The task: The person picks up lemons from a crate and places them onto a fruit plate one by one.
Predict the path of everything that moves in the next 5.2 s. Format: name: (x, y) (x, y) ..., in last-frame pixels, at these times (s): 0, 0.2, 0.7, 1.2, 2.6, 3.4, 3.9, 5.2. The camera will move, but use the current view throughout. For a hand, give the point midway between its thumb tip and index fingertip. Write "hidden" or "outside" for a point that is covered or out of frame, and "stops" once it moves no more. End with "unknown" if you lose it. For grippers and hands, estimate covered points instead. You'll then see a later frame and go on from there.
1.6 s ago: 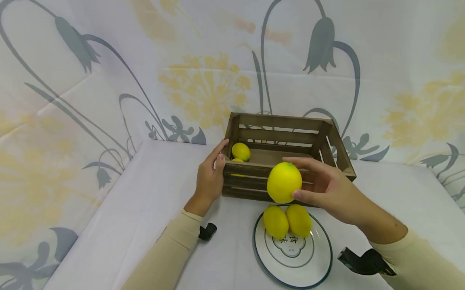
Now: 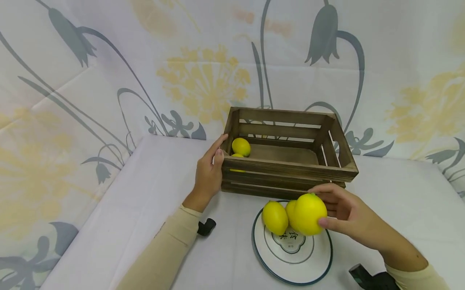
yellow lemon: (310, 214) (314, 211) (319, 217) (322, 220) (320, 227) (316, 237) stops
right hand: (315, 205) (319, 203) (321, 207) (325, 209) (322, 216) (324, 206) (322, 197) unknown

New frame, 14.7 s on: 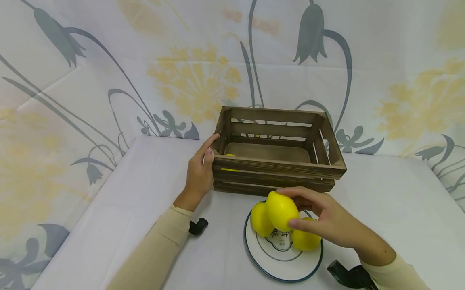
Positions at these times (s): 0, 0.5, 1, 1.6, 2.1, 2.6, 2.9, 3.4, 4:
yellow lemon: (282, 212) (280, 222) (273, 234) (271, 244) (271, 247) stops
right hand: (285, 206) (280, 218) (274, 230) (273, 242) (270, 246) (265, 248) stops

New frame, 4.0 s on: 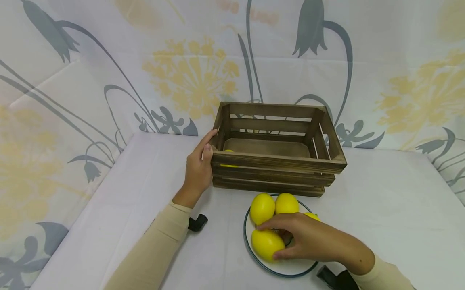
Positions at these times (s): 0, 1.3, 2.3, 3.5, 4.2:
right hand: (265, 243) (273, 223) (288, 186) (255, 132) unknown

